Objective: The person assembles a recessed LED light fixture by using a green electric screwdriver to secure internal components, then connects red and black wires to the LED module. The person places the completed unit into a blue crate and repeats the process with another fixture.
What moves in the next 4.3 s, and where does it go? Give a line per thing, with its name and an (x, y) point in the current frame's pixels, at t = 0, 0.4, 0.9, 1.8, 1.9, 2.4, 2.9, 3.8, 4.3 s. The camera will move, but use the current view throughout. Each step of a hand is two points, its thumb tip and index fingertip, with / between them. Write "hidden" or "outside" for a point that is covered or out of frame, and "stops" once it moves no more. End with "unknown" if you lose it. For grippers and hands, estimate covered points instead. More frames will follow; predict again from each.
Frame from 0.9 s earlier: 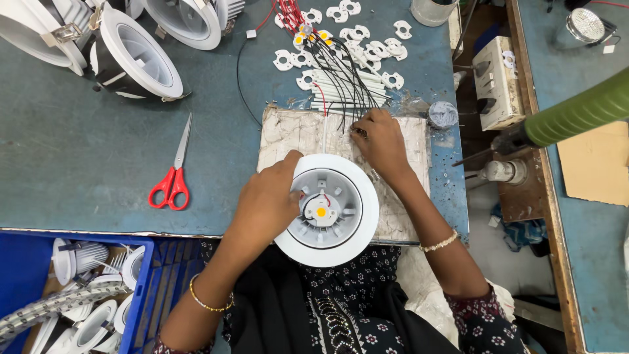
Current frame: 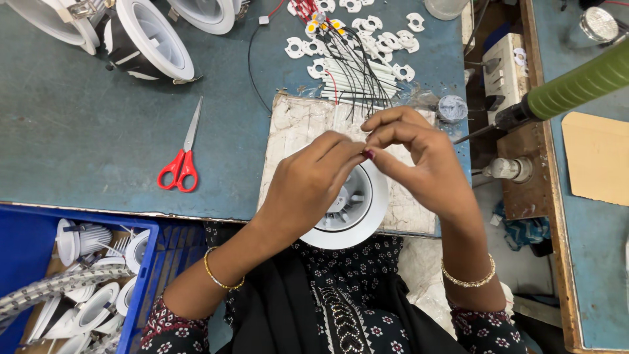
green electric screwdriver: (570, 89) (570, 89) (610, 182) (585, 213) (584, 213) (584, 217) (463, 107) (408, 81) (416, 81)
small metal screw: (366, 149) (413, 243) (410, 240) (407, 237) (406, 237) (405, 237) (352, 176) hidden hidden
left hand: (359, 162)/(361, 147) (404, 255)/(406, 242) (412, 254)/(410, 245) (407, 245)/(404, 239) (407, 245)/(404, 239) (390, 262)/(398, 231) (285, 217)/(291, 187) (331, 217)/(322, 163) (339, 214)/(322, 164)
right hand: (370, 155)/(366, 148) (623, 84)/(621, 71) outside outside/(615, 190) outside/(610, 188) outside (572, 61)/(493, 87) (552, 72)/(451, 57) (546, 66)/(449, 58)

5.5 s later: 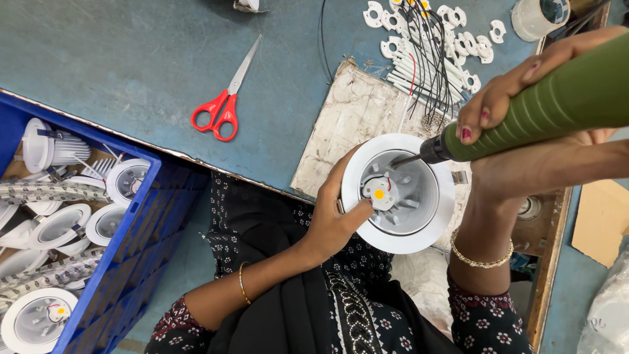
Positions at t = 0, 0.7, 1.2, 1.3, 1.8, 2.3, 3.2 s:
white round recessed LED light fixture: (397, 194) (398, 186) (389, 165) (385, 146) (32, 20) (18, 38) (9, 230)
green electric screwdriver: (531, 111) (567, 115) (593, 214) (593, 214) hidden hidden hidden
left hand: (366, 205)/(366, 148) (373, 187)/(360, 141) (358, 171)/(364, 151) (339, 154)/(346, 136) (66, 65)/(61, 46) (10, 96)/(72, 69) (27, 236)/(9, 238)
right hand: outside/(526, 106) outside/(568, 97) (612, 228)/(602, 200) (585, 205)/(586, 192) (442, 169)/(445, 168) (416, 167)/(416, 165) unknown

